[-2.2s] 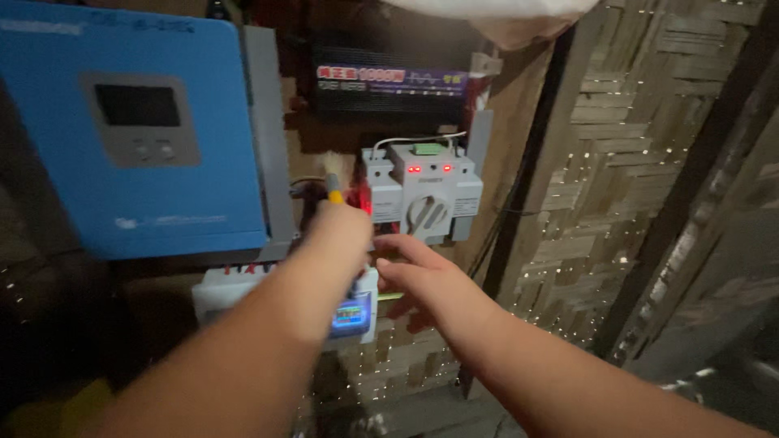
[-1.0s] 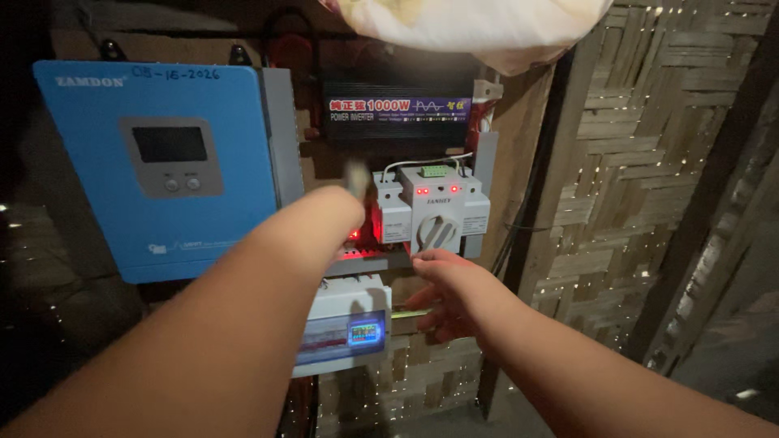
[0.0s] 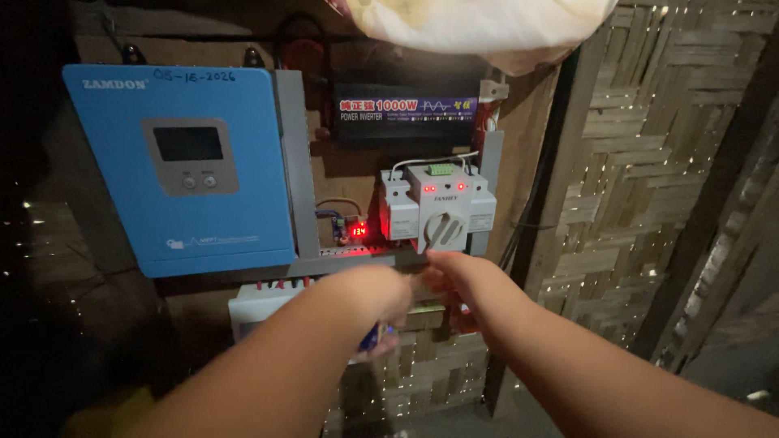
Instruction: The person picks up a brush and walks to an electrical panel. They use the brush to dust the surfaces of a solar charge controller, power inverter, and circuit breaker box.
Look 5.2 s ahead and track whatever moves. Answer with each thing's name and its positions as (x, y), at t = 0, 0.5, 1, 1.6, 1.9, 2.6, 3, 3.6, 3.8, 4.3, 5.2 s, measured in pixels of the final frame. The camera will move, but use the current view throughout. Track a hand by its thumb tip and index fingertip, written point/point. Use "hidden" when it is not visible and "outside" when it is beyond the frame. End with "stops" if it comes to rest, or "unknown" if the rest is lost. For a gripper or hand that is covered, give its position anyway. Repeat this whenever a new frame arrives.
yellow-handled paintbrush: (396, 311) (462, 255) (532, 227) (475, 300) (484, 248) (488, 239) (504, 378) (501, 322) (512, 349) (503, 322) (492, 318)
left hand: (403, 285)/(395, 312) (446, 247)/(447, 237) (416, 262)/(400, 215) (420, 263)/(396, 223) (410, 244)/(404, 230) (406, 252)/(398, 237) (409, 320)/(412, 287) (471, 322)/(465, 314) (469, 330)/(458, 322) (444, 340)/(438, 335) (459, 335)/(455, 332)
right hand: (435, 255)/(420, 280) (463, 243)/(436, 261) (528, 257)/(523, 227) (490, 315)/(484, 301) (503, 284)/(491, 244) (489, 276)/(494, 229) (518, 421)/(506, 367) (513, 341)/(510, 319) (531, 385)/(524, 353) (521, 359)/(518, 336) (513, 345)/(510, 331)

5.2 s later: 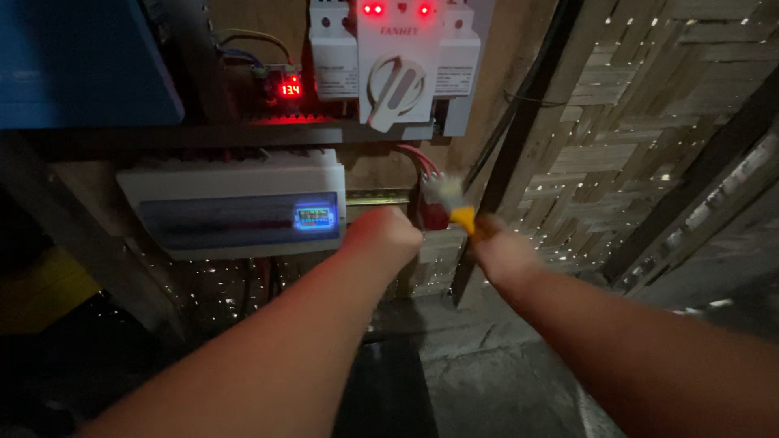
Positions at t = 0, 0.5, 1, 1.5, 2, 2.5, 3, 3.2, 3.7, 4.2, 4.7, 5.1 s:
yellow-handled paintbrush: (464, 218) (450, 244) (398, 259) (353, 238) (279, 302) (298, 250) (148, 279) (256, 257) (140, 263) (261, 233) (313, 255) (296, 258)
left hand: (413, 235)/(411, 231) (394, 236)/(394, 234) (345, 216)/(341, 217) (211, 221)/(219, 224) (177, 215)/(183, 220) (137, 238)/(146, 241) (103, 232)/(119, 238) (76, 234)/(96, 242) (124, 231)/(138, 239) (122, 236)/(141, 244) (134, 244)/(151, 255) (135, 253)/(153, 258)
right hand: (482, 248)/(482, 234) (457, 243)/(464, 250) (420, 267)/(410, 271) (349, 258)/(348, 243) (289, 325)/(287, 296) (324, 266)/(314, 278) (190, 289)/(183, 305) (289, 265)/(279, 279) (170, 261)/(172, 282) (257, 244)/(257, 258) (322, 263)/(306, 267) (314, 263)/(277, 264)

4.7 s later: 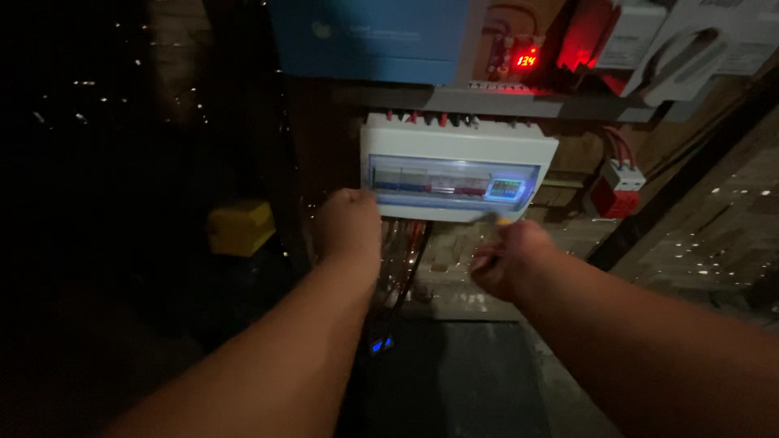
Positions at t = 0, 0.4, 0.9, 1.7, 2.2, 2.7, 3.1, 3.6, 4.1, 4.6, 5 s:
yellow-handled paintbrush: (503, 224) (505, 223) (435, 220) (527, 178) outside (478, 101) outside (519, 105) (500, 116) (557, 140) (506, 124)
left hand: (368, 192)/(373, 203) (360, 199)/(365, 207) (365, 202)/(367, 205) (398, 166)/(402, 162) (394, 29)/(405, 30) (368, 34)/(379, 36) (378, 63)/(388, 64) (394, 91)/(403, 98) (406, 106)/(419, 116) (418, 119)/(423, 126) (406, 120)/(413, 126)
right hand: (508, 232)/(496, 234) (520, 230)/(489, 226) (460, 209)/(452, 219) (525, 191)/(523, 197) outside (522, 98)/(519, 95) (502, 57)/(497, 19) (551, 109)/(548, 123) (521, 126)/(519, 140) (546, 152)/(549, 170) (500, 151)/(502, 131)

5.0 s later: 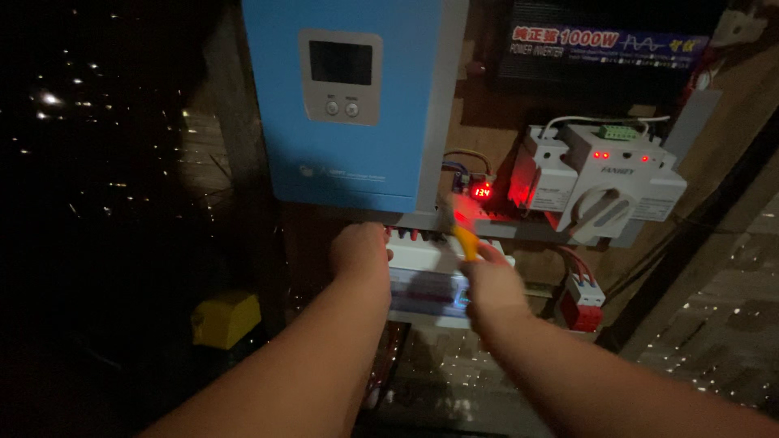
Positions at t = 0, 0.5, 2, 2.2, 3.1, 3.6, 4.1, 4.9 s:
yellow-handled paintbrush: (467, 241) (461, 236) (485, 256) (461, 260) (640, 281) (777, 195) (708, 265) outside
left hand: (380, 232)/(386, 237) (391, 229)/(394, 241) (388, 237)/(392, 242) (393, 238)/(396, 243) (540, 208)/(545, 217) (692, 162)/(694, 164) (650, 162)/(656, 162) outside
right hand: (462, 265)/(466, 246) (468, 258)/(469, 251) (474, 284)/(475, 286) (476, 291)/(475, 276) (662, 295)/(653, 298) outside (747, 301)/(736, 296) outside

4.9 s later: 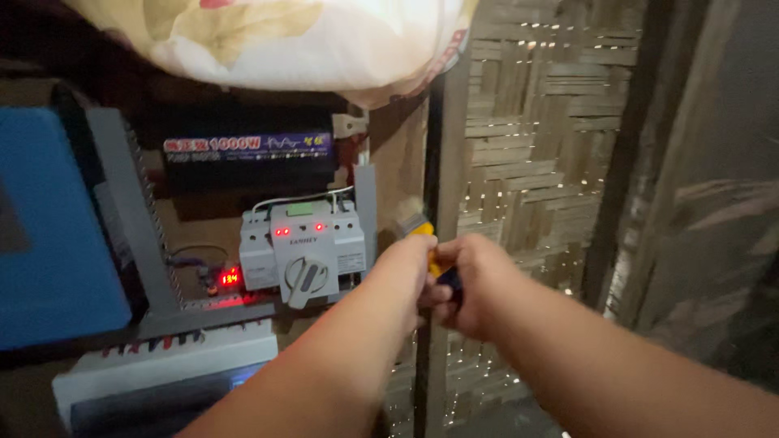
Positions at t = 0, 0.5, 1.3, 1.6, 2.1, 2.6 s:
yellow-handled paintbrush: (428, 247) (314, 262) (173, 348) (184, 347) (180, 343) (179, 341)
left hand: (427, 240)/(432, 256) (314, 302)/(319, 312) (128, 374)/(161, 344) (135, 366)/(169, 342) (147, 358)/(162, 339) (154, 351)/(151, 340)
right hand: (440, 251)/(436, 258) (361, 292)/(362, 285) (281, 335)/(288, 329) (300, 339)/(308, 336) (289, 351)/(297, 354) (297, 361)/(305, 363)

